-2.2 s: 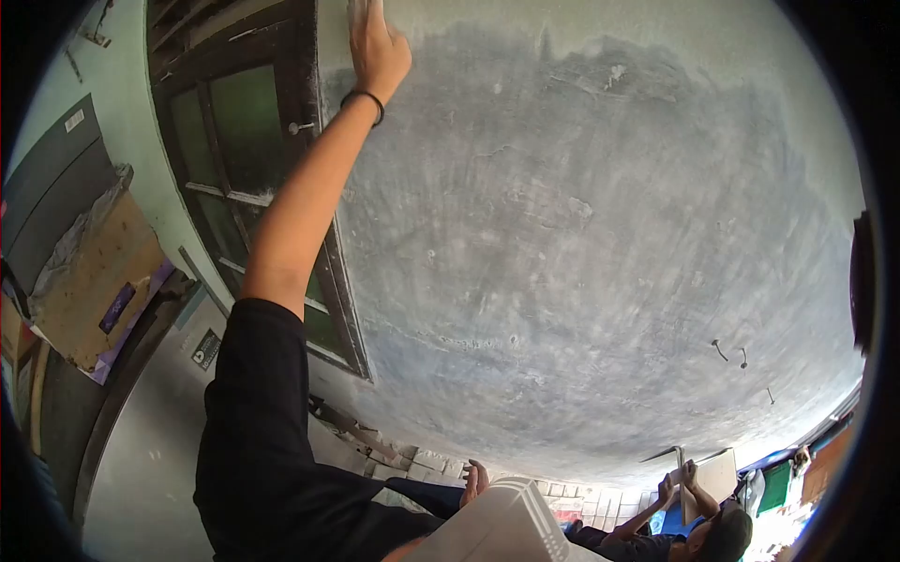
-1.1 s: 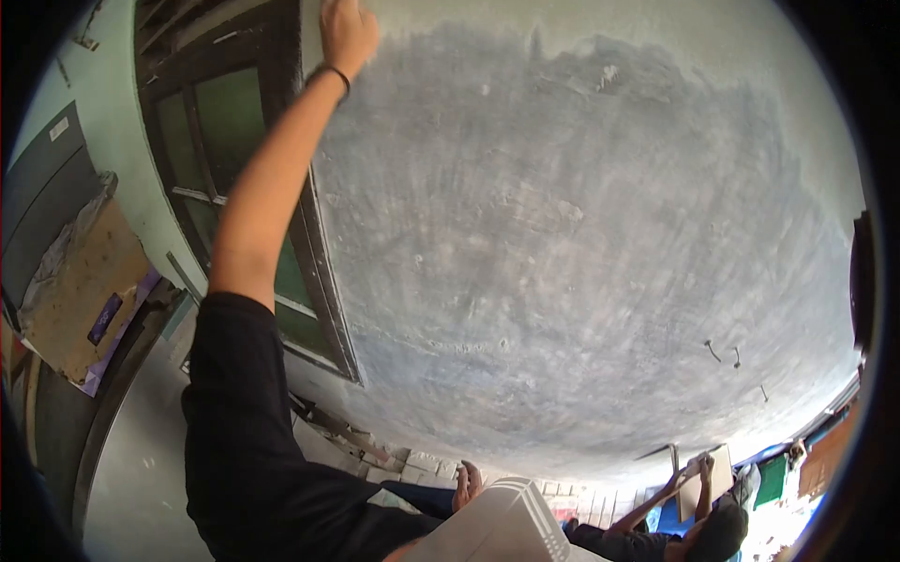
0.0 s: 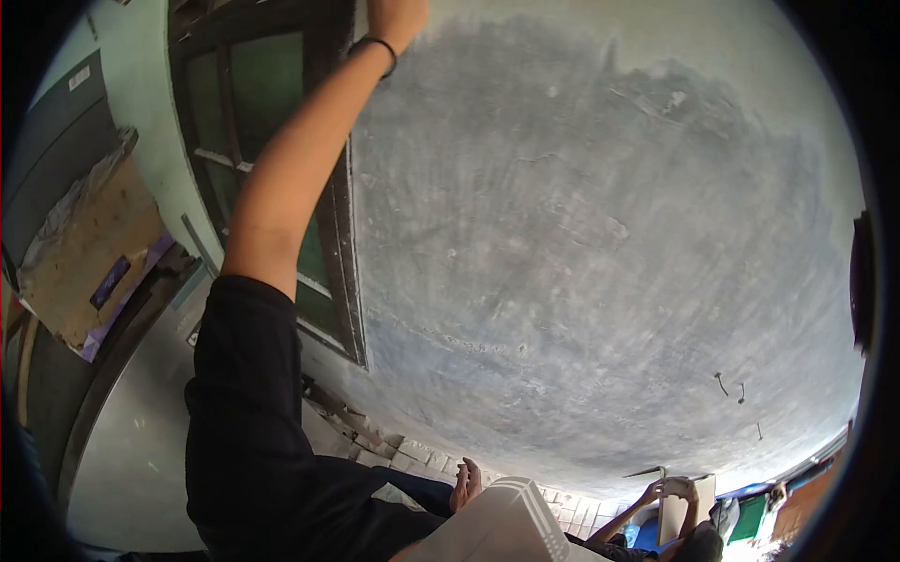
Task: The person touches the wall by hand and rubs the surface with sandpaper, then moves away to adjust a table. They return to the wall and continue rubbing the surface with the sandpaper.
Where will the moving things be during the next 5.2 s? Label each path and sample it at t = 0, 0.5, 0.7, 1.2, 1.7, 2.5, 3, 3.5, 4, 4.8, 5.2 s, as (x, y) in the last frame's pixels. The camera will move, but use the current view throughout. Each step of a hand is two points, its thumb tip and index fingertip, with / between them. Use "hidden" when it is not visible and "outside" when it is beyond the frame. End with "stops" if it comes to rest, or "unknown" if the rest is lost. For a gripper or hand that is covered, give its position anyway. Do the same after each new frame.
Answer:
small piece of sandpaper: outside (382, 3) (378, 5) hidden hidden outside outside hidden hidden hidden hidden
left hand: outside (398, 1)/outside outside unknown
right hand: (464, 468)/(464, 461) (466, 449)/(466, 442) (464, 445)/(463, 439) unknown

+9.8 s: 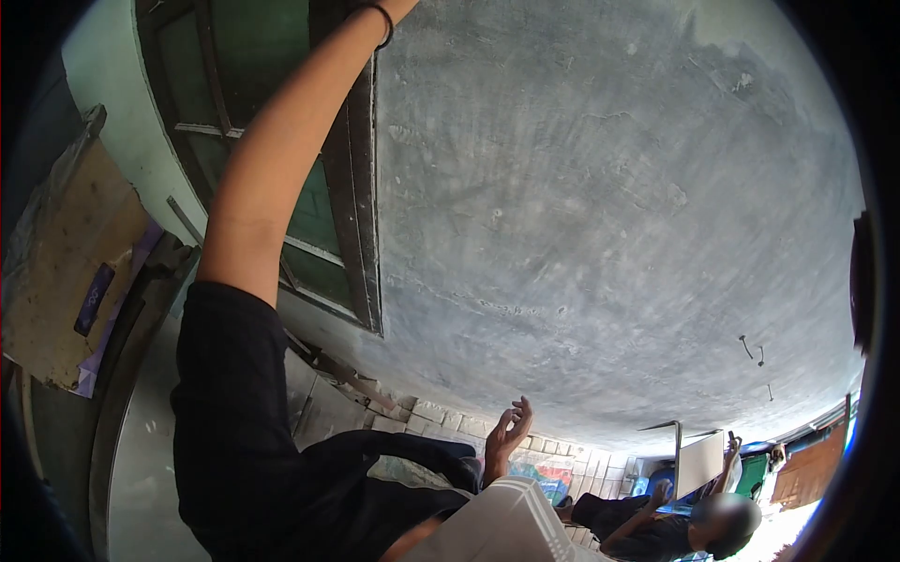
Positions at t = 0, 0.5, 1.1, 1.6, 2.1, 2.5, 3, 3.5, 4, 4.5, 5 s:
right hand: (515, 416)/(526, 402) (514, 400)/(521, 387) (512, 411)/(520, 396) (544, 440)/(554, 426) (535, 434)/(544, 419) (551, 438)/(561, 425) (553, 447)/(564, 434) (554, 461)/(568, 450) (572, 442)/(584, 429) (660, 291)/(692, 281) (650, 285)/(681, 275)

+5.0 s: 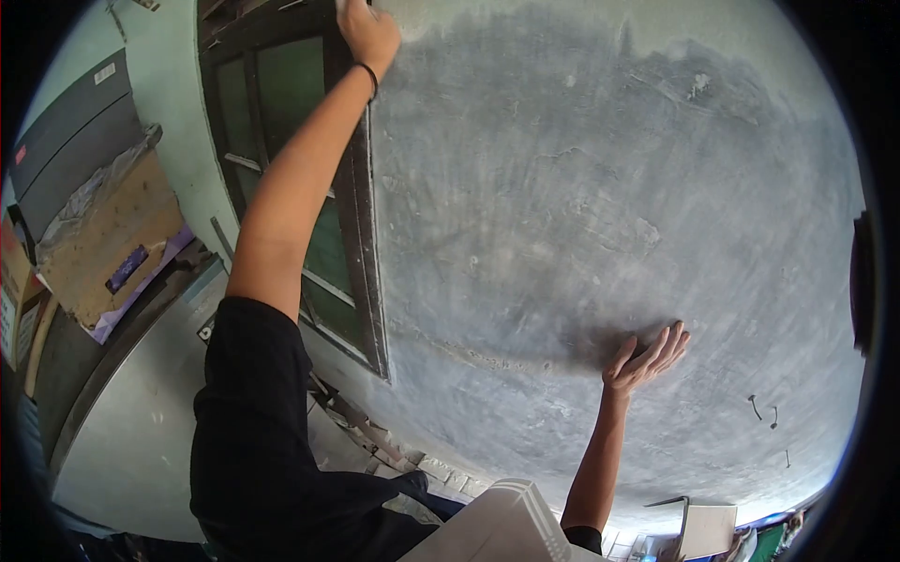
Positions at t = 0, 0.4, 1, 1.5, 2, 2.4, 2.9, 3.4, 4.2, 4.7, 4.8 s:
small piece of sandpaper: (340, 7) outside outside outside outside (343, 5) outside (344, 12) outside stops
left hand: (360, 7)/outside outside outside outside outside (365, 10)/outside (374, 10)/outside (370, 17)/outside outside stops

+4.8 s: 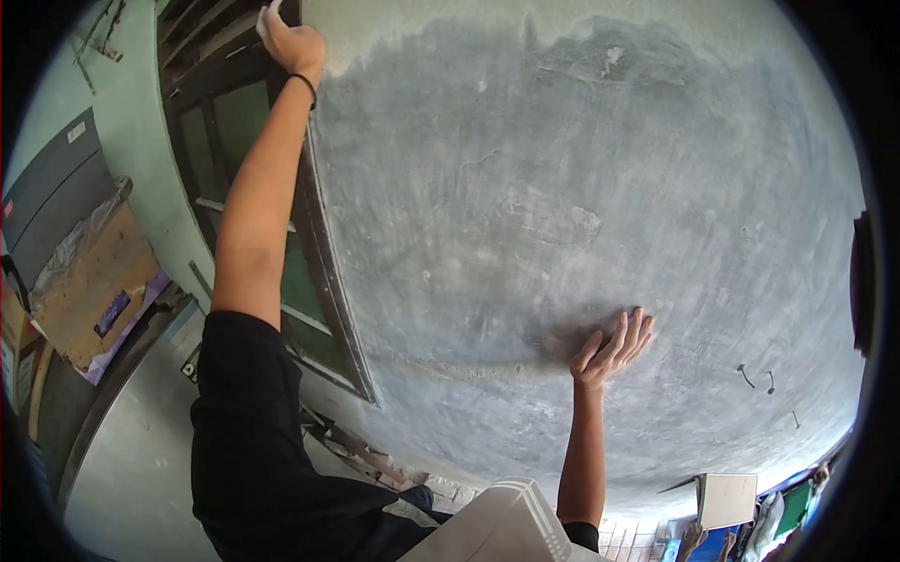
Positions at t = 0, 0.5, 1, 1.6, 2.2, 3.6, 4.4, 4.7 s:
small piece of sandpaper: (263, 24) (266, 38) (268, 29) (268, 34) hidden (302, 35) (290, 1) (293, 18)
left hand: (288, 27)/outside (290, 39)/(281, 6) (291, 35)/(280, 1) (289, 31)/outside (299, 25)/outside (323, 46)/outside (321, 19)/outside (315, 35)/outside

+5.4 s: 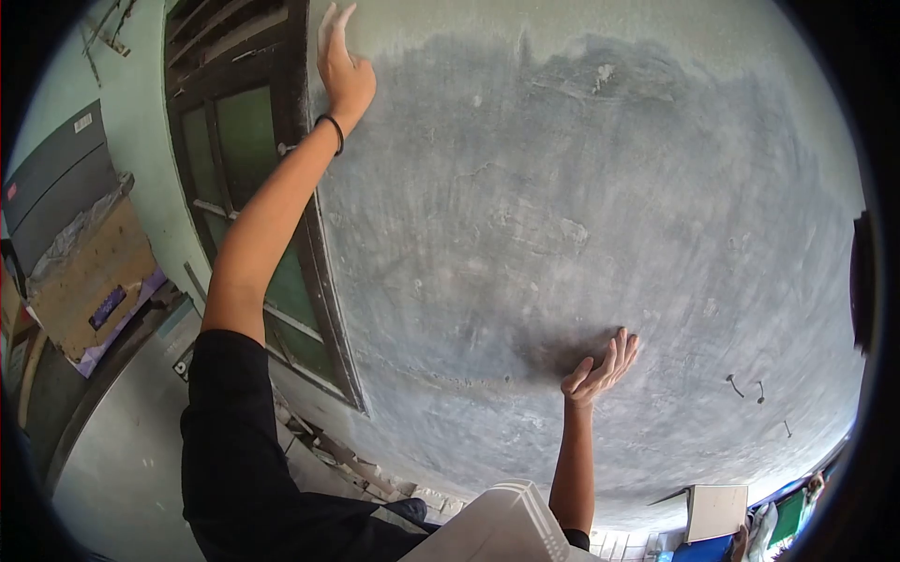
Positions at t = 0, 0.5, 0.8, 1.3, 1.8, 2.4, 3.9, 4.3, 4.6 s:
small piece of sandpaper: (323, 38) (336, 38) (301, 1) hidden hidden hidden (338, 11) (329, 21) hidden
left hand: (344, 52)/(350, 2) (354, 44)/outside (330, 12)/outside (337, 4)/outside (350, 6)/outside (350, 22)/outside (356, 24)/outside (351, 31)/outside (343, 3)/outside

